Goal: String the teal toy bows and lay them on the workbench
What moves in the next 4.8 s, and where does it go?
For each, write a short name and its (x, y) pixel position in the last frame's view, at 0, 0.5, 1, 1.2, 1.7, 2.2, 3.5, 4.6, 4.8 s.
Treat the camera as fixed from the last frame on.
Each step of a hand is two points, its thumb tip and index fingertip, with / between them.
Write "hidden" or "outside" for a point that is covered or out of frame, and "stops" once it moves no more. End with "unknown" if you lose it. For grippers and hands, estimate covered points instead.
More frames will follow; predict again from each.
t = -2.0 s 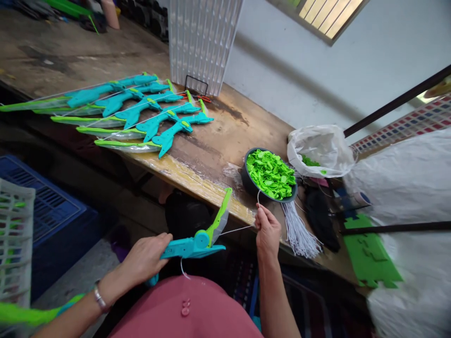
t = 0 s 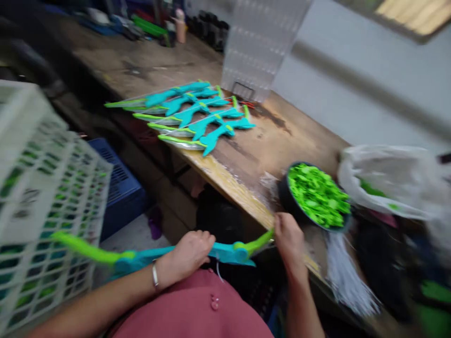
teal and green toy bow: (187, 255) (211, 247) (222, 259) (206, 290) (161, 299) (170, 295) (168, 298) (199, 293) (193, 291)
white bow string: (219, 272) (200, 262) (169, 244) (149, 232) (115, 256) (126, 250) (122, 261) (157, 244) (218, 270)
left hand: (209, 255)/(210, 249) (131, 202)/(131, 204) (104, 201)/(132, 205) (94, 226)/(129, 229) (78, 257)/(116, 257) (85, 262)/(129, 251) (74, 264)/(130, 258) (146, 223)/(159, 208) (153, 223)/(158, 225)

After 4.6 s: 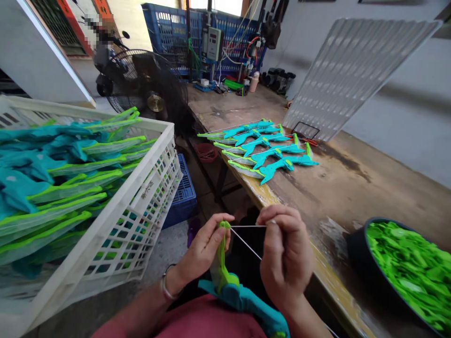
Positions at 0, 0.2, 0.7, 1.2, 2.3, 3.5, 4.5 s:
teal and green toy bow: (266, 315) (261, 311) (258, 306) (256, 304) (254, 304) (259, 310) (267, 297)
white bow string: (250, 248) (303, 296) (298, 292) (300, 295) (299, 297) (320, 314) (284, 267)
left hand: (226, 229)/(232, 220) (230, 232)/(230, 234) (229, 233)/(230, 238) (228, 227)/(227, 238) (231, 227)/(225, 238) (233, 226)/(227, 239) (226, 199)/(218, 206)
right hand: (262, 224)/(256, 228) (250, 228)/(246, 231) (233, 232)/(233, 236) (234, 233)/(230, 237) (235, 232)/(229, 231) (242, 244)/(240, 255) (242, 259)/(241, 266)

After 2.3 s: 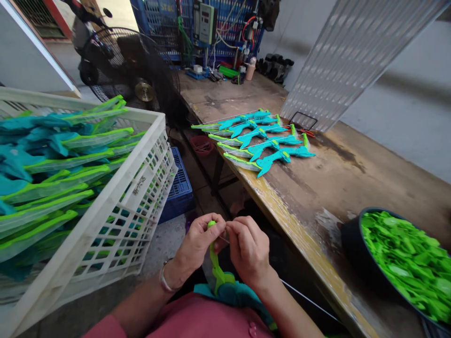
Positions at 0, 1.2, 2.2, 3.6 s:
teal and green toy bow: (250, 299) (254, 304) (252, 286) (297, 176)
white bow string: (296, 292) (317, 308) (282, 263) (287, 168)
left hand: (227, 223)/(221, 234) (229, 222)/(224, 235) (222, 193)/(214, 201) (224, 157)/(227, 166)
right hand: (231, 228)/(225, 228) (238, 240)/(237, 251) (239, 256)/(238, 262) (299, 270)/(290, 264)

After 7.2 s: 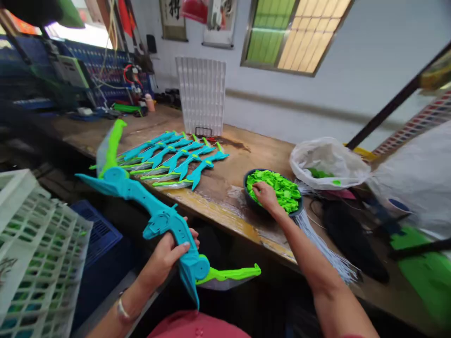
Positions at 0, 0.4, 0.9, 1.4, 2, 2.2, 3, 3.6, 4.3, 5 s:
teal and green toy bow: (166, 222) (169, 212) (150, 183) (184, 256) (196, 258) (197, 258) (201, 257) (198, 259) (141, 226) (147, 201)
small green plastic cap: hidden hidden (249, 180) (183, 267) (196, 259) (195, 258) (200, 259) (197, 262) hidden hidden
left hand: (193, 242)/(188, 218) (182, 227)/(189, 227) (155, 196)/(164, 200) (168, 268)/(165, 263) (189, 269)/(180, 271) (191, 268)/(182, 271) (199, 266)/(197, 256) (196, 271)/(194, 262) (135, 227)/(159, 209) (139, 211)/(159, 185)
right hand: (255, 189)/(253, 189) (251, 187)/(250, 187) (247, 178)/(249, 179) (191, 266)/(184, 264) (199, 250)/(200, 256) (199, 249)/(200, 255) (198, 253)/(197, 245) (194, 262)/(196, 248) (266, 198)/(267, 200) (268, 192)/(268, 190)

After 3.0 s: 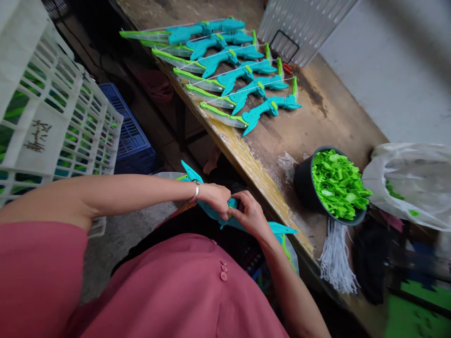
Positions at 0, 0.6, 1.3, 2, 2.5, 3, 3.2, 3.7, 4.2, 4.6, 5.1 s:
teal and green toy bow: (230, 211) (227, 212) (192, 165) (212, 134) (226, 186) (216, 194) (219, 197) (219, 199) (221, 205) (220, 205) (209, 201)
small green plastic cap: hidden hidden hidden (335, 188) (281, 180) (228, 199) (224, 200) (220, 199) (221, 205) (221, 206) (211, 199)
left hand: (228, 221)/(223, 206) (223, 223)/(220, 210) (186, 165)/(215, 150) (205, 149)/(229, 113) (228, 201)/(231, 167) (215, 209)/(219, 177) (217, 210)/(219, 178) (218, 206)/(223, 186) (223, 210)/(225, 194) (224, 210)/(225, 198) (210, 189)/(215, 190)
right hand: (229, 207)/(229, 199) (224, 214)/(228, 202) (327, 190)/(324, 191) (336, 185)/(333, 182) (286, 182)/(283, 171) (232, 200)/(224, 195) (226, 198)/(225, 197) (224, 196)/(225, 197) (223, 204)/(227, 193) (221, 205)/(227, 199) (260, 210)/(260, 204)

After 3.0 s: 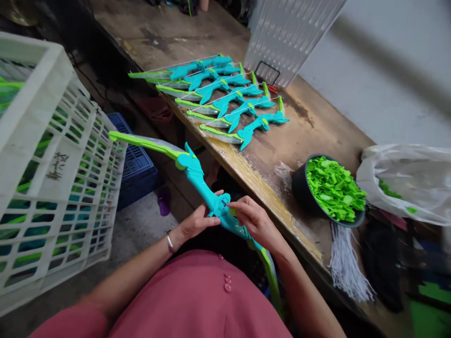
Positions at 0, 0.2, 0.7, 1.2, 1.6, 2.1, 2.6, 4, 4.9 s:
teal and green toy bow: (221, 207) (223, 209) (224, 211) (226, 217) (225, 218) (214, 214) (211, 221) (192, 233) (197, 231)
small green plastic cap: hidden hidden hidden hidden hidden hidden (217, 217) (193, 237) (198, 234)
small green plastic cap: (232, 210) (229, 212) (224, 211) (226, 218) (225, 219) (215, 212) (206, 226) hidden hidden
left hand: (220, 221)/(222, 190) (222, 222)/(222, 192) (224, 219)/(226, 198) (228, 222)/(228, 206) (229, 222)/(229, 210) (214, 202)/(219, 203) (214, 208)/(217, 204) (195, 222)/(207, 215) (193, 222)/(202, 219)
right hand: (236, 211)/(228, 207) (231, 210)/(229, 209) (228, 208)/(229, 209) (227, 216)/(231, 205) (226, 217)/(231, 211) (263, 219)/(262, 213) (346, 240)/(342, 237) unknown

